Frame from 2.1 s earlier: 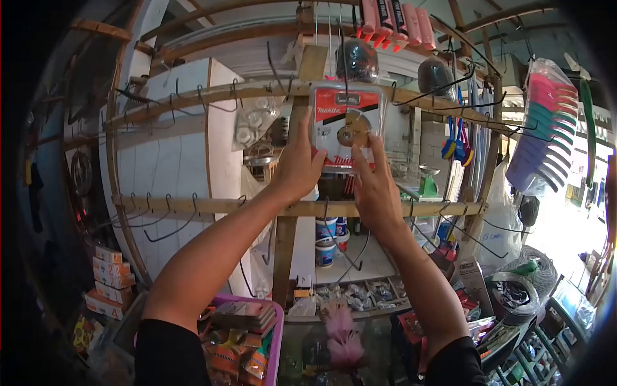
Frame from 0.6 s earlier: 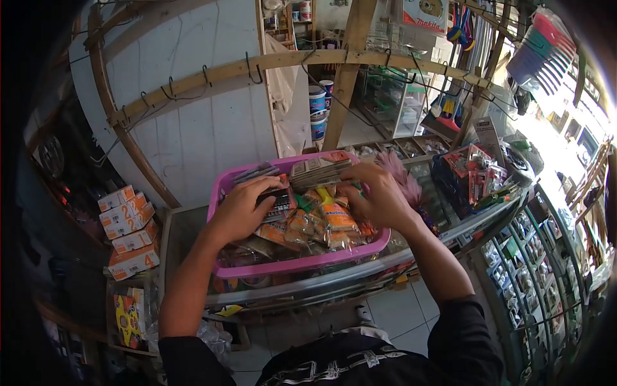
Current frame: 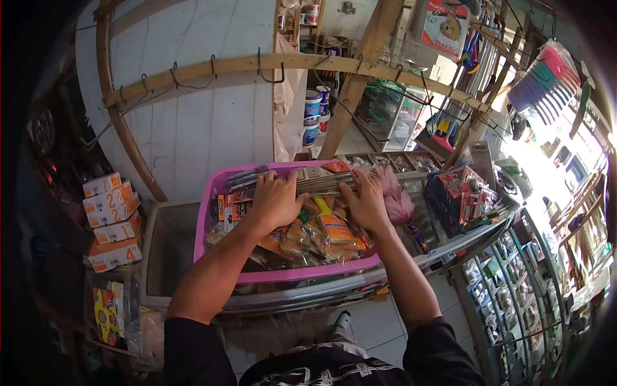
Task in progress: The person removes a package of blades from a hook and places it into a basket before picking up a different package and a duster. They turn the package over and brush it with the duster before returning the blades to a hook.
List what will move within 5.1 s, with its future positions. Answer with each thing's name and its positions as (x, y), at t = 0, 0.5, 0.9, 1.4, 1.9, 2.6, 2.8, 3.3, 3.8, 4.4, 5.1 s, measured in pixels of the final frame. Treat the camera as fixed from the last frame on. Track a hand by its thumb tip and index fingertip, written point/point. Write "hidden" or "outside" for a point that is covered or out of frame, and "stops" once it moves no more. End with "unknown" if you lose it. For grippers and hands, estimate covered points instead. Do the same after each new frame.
Makita planer blade package: (320, 177) (320, 178) (324, 180) (334, 176) (340, 183) (334, 216) (329, 218) (330, 218) (335, 219) (331, 215) (377, 219)
stack of Makita blade packages: (322, 185) (319, 189) (321, 192) (332, 192) (338, 200) (334, 236) (330, 239) (334, 234) (338, 237) (337, 237) (366, 233)
left hand: (306, 197)/(293, 171) (303, 197)/(293, 184) (309, 200)/(295, 174) (330, 209)/(338, 162) (339, 214)/(336, 179) (335, 256)/(330, 186) (329, 258)/(318, 192) (330, 247)/(319, 192) (332, 244)/(322, 199) (330, 239)/(320, 198) (379, 249)/(375, 201)
right hand: (342, 188)/(353, 170) (344, 188)/(354, 179) (349, 188)/(357, 194) (348, 189)/(358, 179) (358, 186)/(363, 176) (349, 221)/(347, 190) (345, 222)/(342, 193) (346, 238)/(354, 197) (350, 239)/(360, 203) (356, 238)/(358, 199) (387, 229)/(378, 213)

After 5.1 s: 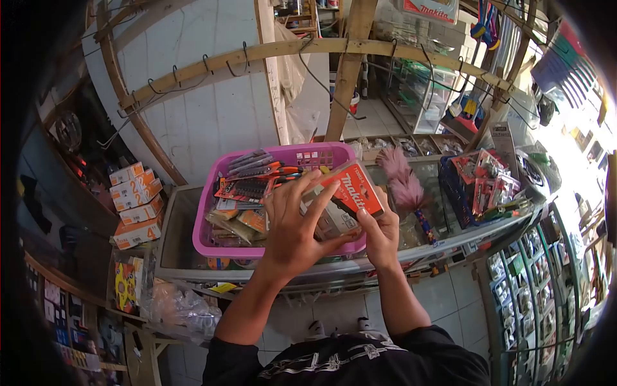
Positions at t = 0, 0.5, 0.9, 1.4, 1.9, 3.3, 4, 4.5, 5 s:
pink feather duster: (405, 188) (405, 188) (414, 187) (406, 183) (418, 209) (419, 196) (432, 191) (407, 187) (402, 191)
Makita planer blade package: (340, 201) (430, 210) (407, 221) (393, 221) (408, 210) (420, 214) (420, 193) (412, 206) (406, 211)
stack of Makita blade packages: (331, 216) (352, 214) hidden hidden hidden hidden hidden hidden hidden
left hand: (347, 234)/(334, 182) (418, 227)/(411, 206) (406, 236)/(396, 221) (391, 235)/(383, 222) (409, 224)/(401, 206) (411, 217)/(407, 197) (405, 206)/(407, 188) (405, 209)/(403, 192) (400, 210)/(402, 195)
right hand: (358, 212)/(353, 195) (444, 197)/(431, 193) (427, 216)/(431, 209) (418, 218)/(422, 204) (454, 247)/(452, 236) (457, 247)/(453, 238) (464, 228)/(461, 219) (447, 238)/(442, 233) (441, 246)/(438, 243)

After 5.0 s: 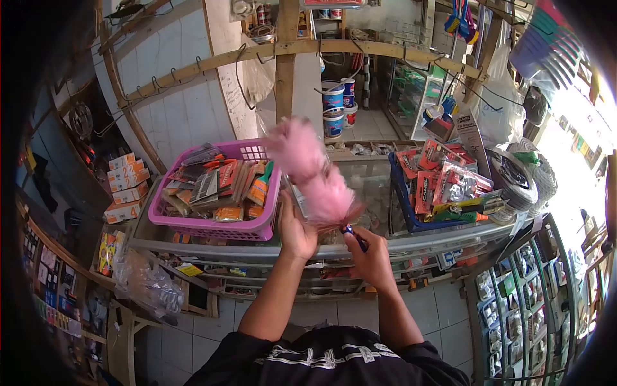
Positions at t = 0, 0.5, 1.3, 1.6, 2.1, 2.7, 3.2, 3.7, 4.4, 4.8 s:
pink feather duster: (316, 179) (328, 189) (355, 162) (371, 161) (340, 175) (310, 188) (301, 191) (336, 201) (314, 184) (330, 185)
Makita planer blade package: (302, 196) (310, 206) (318, 202) (336, 205) (322, 193) (328, 172) (322, 175) (300, 174) (319, 186) (295, 183)
left hand: (290, 193)/(300, 180) (300, 200)/(307, 189) (299, 204)/(308, 199) (327, 212)/(319, 196) (301, 184)/(335, 171) (305, 174)/(342, 164) (295, 171)/(335, 163) (278, 172)/(317, 158) (294, 190)/(332, 177) (262, 189)/(299, 170)
right hand: (345, 238)/(348, 236) (362, 238)/(364, 232) (361, 215)/(354, 222) (348, 225)/(350, 224) (366, 231)/(367, 225) (346, 239)/(348, 230) (338, 242)/(337, 236) (374, 241)/(374, 241) (350, 234)/(351, 239) (361, 238)/(362, 243)

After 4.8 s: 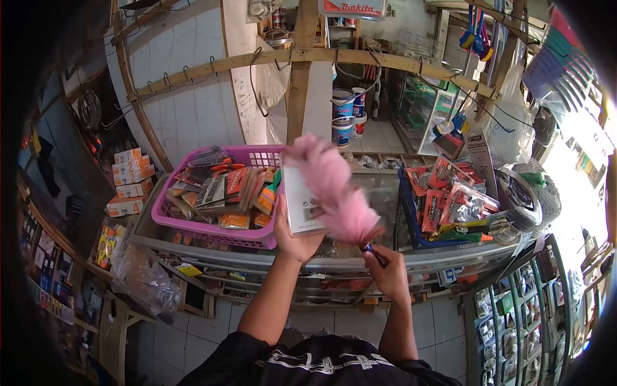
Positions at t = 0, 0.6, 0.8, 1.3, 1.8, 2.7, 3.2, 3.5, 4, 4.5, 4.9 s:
pink feather duster: (339, 199) (317, 196) (342, 191) (329, 194) (334, 199) (346, 191) (329, 202) stops
Makita planer blade package: (305, 195) (338, 199) (317, 197) (320, 210) (306, 209) (319, 231) (311, 237) (306, 204) (310, 111) outside outside
left hand: (270, 199)/(309, 182) (316, 201)/(350, 187) (296, 200)/(331, 185) (302, 209)/(343, 192) (287, 213)/(311, 195) (311, 236)/(324, 218) (321, 249)/(303, 213) (338, 230)/(289, 175) (314, 182)/(266, 91) (280, 71)/outside (276, 1)/outside
right hand: (367, 254)/(367, 259) (344, 258)/(343, 259) (355, 256)/(356, 253) (347, 258)/(347, 252) (357, 252)/(357, 254) (354, 241)/(360, 227) (340, 241)/(342, 223) (334, 265)/(331, 207) (344, 182)/(347, 104) (332, 65)/outside outside

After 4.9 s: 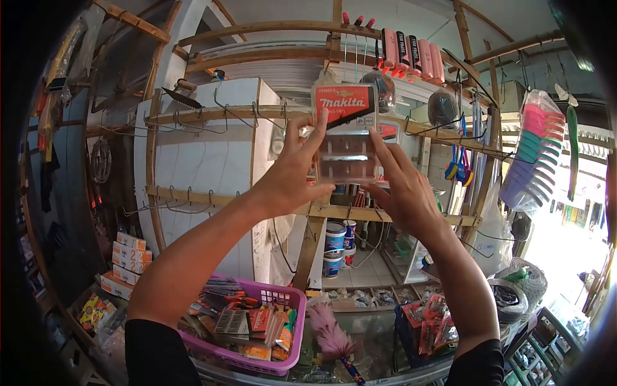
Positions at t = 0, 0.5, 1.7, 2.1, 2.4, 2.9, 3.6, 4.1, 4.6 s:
Makita planer blade package: (346, 133) (340, 131) (328, 145) (324, 161) (324, 161) (324, 161) (324, 161) (324, 161) hidden
Makita planer blade package: (243, 322) (243, 322) (243, 322) (243, 322) (243, 322) (243, 322) (247, 317) (238, 310) (306, 341)
left hand: (329, 189)/(323, 108) (320, 176)/(321, 117) (323, 178)/(313, 136) (308, 194)/(306, 149) (266, 265)/(278, 217) (247, 340)/(252, 300) (245, 339)/(252, 302) (240, 311)/(254, 296) (291, 332)/(327, 336)
right hand: (368, 188)/(375, 129) (362, 170)/(368, 127) (334, 181)/(345, 149) (333, 190)/(336, 157) (303, 248)/(299, 214) (272, 338)/(266, 302) (268, 342)/(273, 299) (254, 323)/(258, 280) (316, 332)/(321, 319)

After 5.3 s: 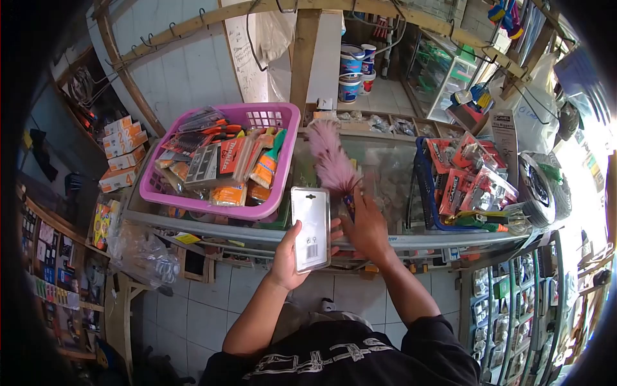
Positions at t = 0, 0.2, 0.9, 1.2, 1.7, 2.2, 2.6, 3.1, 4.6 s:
pink feather duster: (335, 166) (345, 162) (376, 196) (352, 197) (290, 202) (304, 219) (315, 219) (309, 225) (355, 233)
Makita planer blade package: (310, 230) (315, 227) (350, 200) (314, 190) (325, 178) (325, 175) (325, 173) (324, 184) (306, 178)
left hand: (295, 219)/(324, 211) (288, 210)/(330, 205) (336, 187)/(379, 175) (292, 173)/(334, 153) (296, 168)/(343, 158) (296, 169)/(346, 161) (268, 174)/(322, 144) (280, 182)/(336, 165) (264, 169)/(329, 148)
right hand: (345, 215)/(355, 192) (364, 214)/(366, 194) (383, 257)/(382, 251) (378, 256)/(379, 244) (347, 256)/(346, 246) (360, 263)/(364, 244) (370, 264)/(374, 248) (362, 264)/(359, 251) (391, 276)/(388, 268)

